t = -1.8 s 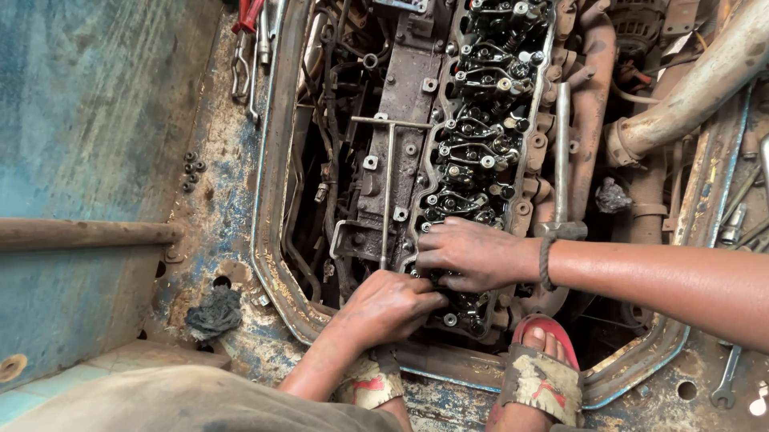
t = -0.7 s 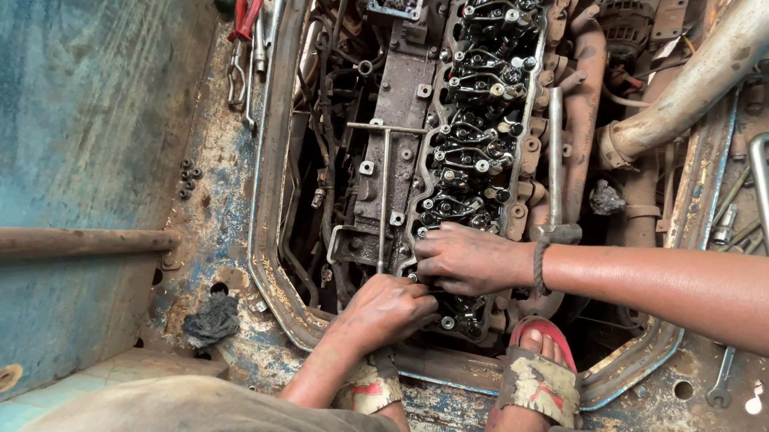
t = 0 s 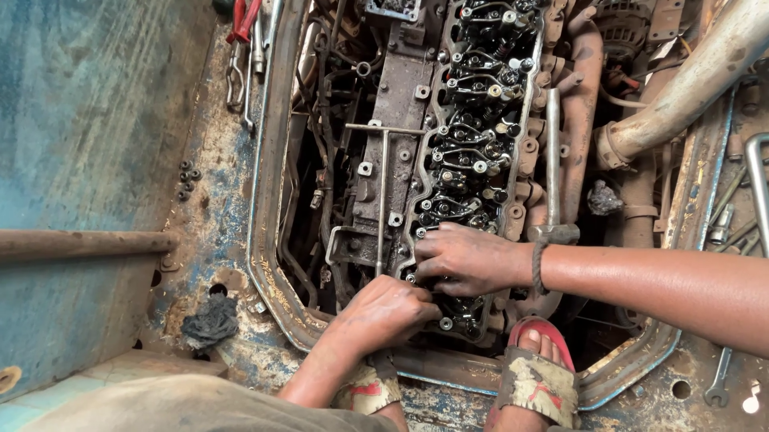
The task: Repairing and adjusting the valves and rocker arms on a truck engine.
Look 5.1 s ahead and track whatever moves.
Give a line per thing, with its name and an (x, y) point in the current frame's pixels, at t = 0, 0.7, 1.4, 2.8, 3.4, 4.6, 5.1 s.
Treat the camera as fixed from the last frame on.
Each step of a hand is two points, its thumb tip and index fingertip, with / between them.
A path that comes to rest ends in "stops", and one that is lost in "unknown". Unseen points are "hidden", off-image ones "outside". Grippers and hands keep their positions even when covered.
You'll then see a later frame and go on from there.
left hand: (420, 319)/(429, 317) (418, 314)/(427, 312) (417, 317)/(427, 313) (421, 312)/(426, 312) (421, 315)/(419, 314) (408, 308)/(404, 266) (403, 313)/(407, 265)

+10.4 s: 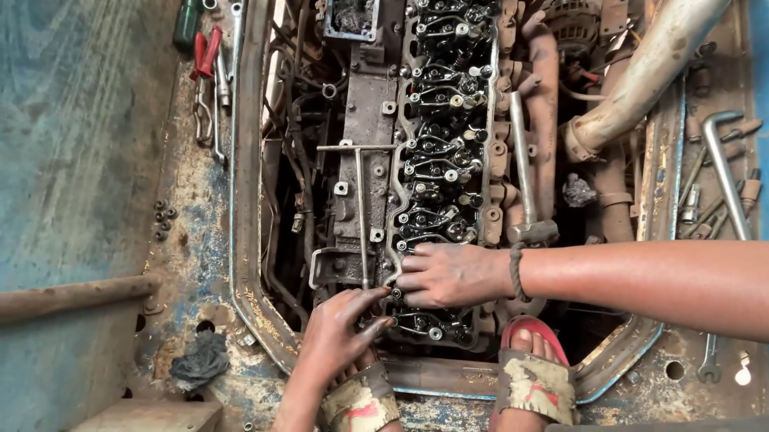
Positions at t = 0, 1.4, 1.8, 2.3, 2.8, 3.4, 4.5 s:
left hand: (391, 323)/(385, 287) (390, 322)/(386, 284) (389, 321)/(385, 284) (387, 323)/(382, 288) (386, 324)/(379, 288) (382, 325)/(378, 288) (421, 302)/(419, 290)
right hand: (422, 303)/(420, 295) (421, 294)/(418, 290) (420, 300)/(418, 294) (419, 301)/(417, 292) (419, 309)/(417, 301) (419, 300)/(419, 292) (556, 371)/(524, 354)

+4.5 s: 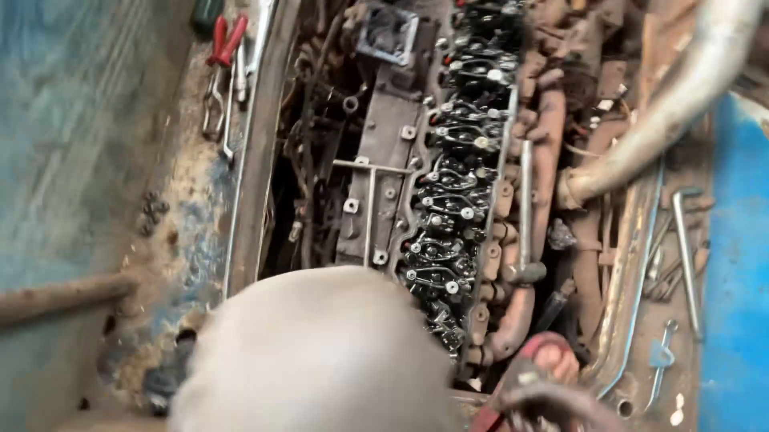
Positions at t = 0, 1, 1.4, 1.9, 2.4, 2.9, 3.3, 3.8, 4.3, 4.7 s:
left hand: (411, 339)/(410, 327) (424, 337)/(410, 328) (408, 346)/(409, 334) (420, 340)/(408, 318) (405, 339)/(412, 339) (408, 328)/(406, 327) (409, 334)/(405, 329) (412, 332)/(415, 326) (417, 250)/(434, 240) (409, 251)/(435, 242)
right hand: (539, 422)/(509, 403) (470, 332)/(465, 318) (475, 324)/(471, 310) (669, 233)/(664, 208) (460, 307)/(450, 291) (440, 288)/(444, 287) (441, 254)/(443, 247) (447, 256)/(443, 249) (450, 283)/(436, 283) (446, 283)/(447, 282)

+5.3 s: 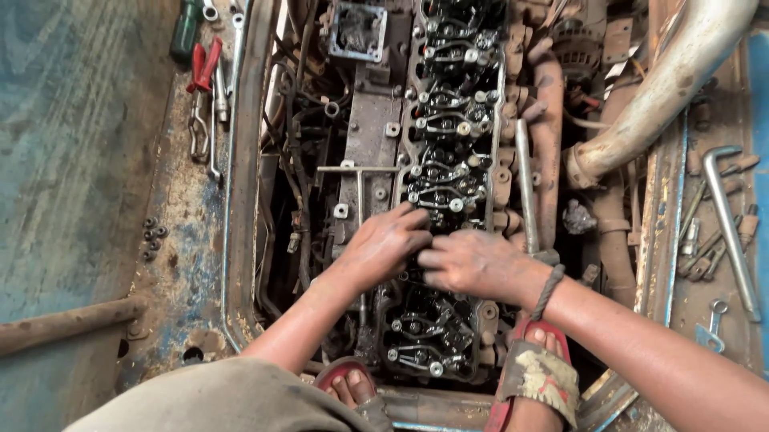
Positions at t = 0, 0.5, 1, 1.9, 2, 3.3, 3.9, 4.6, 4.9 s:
left hand: (403, 250)/(422, 240) (413, 252)/(423, 244) (416, 191)/(426, 170) (442, 174)/(441, 174) (434, 180)/(432, 180) (435, 189)/(436, 183) (460, 79)/(467, 66) (445, 110)/(448, 110) (446, 105)/(443, 110)
right hand: (444, 279)/(441, 277) (445, 281)/(433, 274) (451, 201)/(454, 192) (443, 202)/(460, 201) (444, 203)/(459, 201) (443, 211)/(461, 202) (473, 132)/(478, 122) (447, 140)/(469, 133) (460, 138)/(466, 132)

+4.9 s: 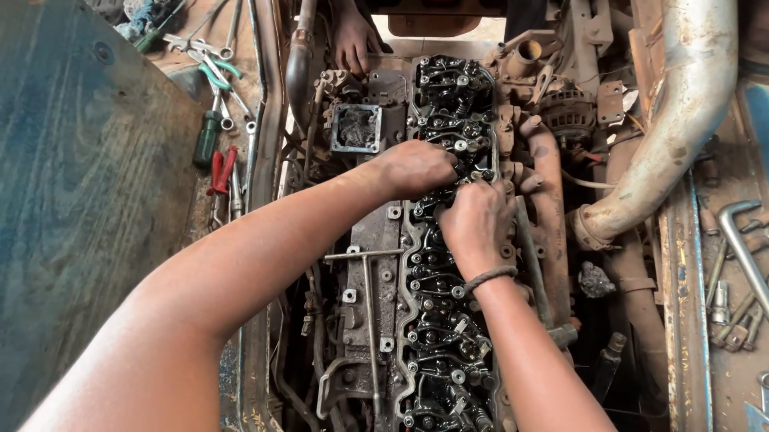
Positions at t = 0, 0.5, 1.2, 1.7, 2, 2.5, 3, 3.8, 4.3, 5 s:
left hand: (438, 178)/(436, 183) (441, 179)/(437, 181) (426, 120)/(430, 118) (433, 118)/(434, 118) (431, 122)/(432, 123) (428, 94)/(428, 91) (422, 67)/(425, 69) stops
right hand: (454, 210)/(460, 204) (441, 208)/(455, 202) (462, 140)/(460, 138) (463, 139)/(461, 137) (461, 145)/(455, 139) (453, 121)/(456, 119) (459, 83)/(455, 82) (461, 76)/(459, 86) (465, 80)/(461, 87) (720, 404)/(701, 378)

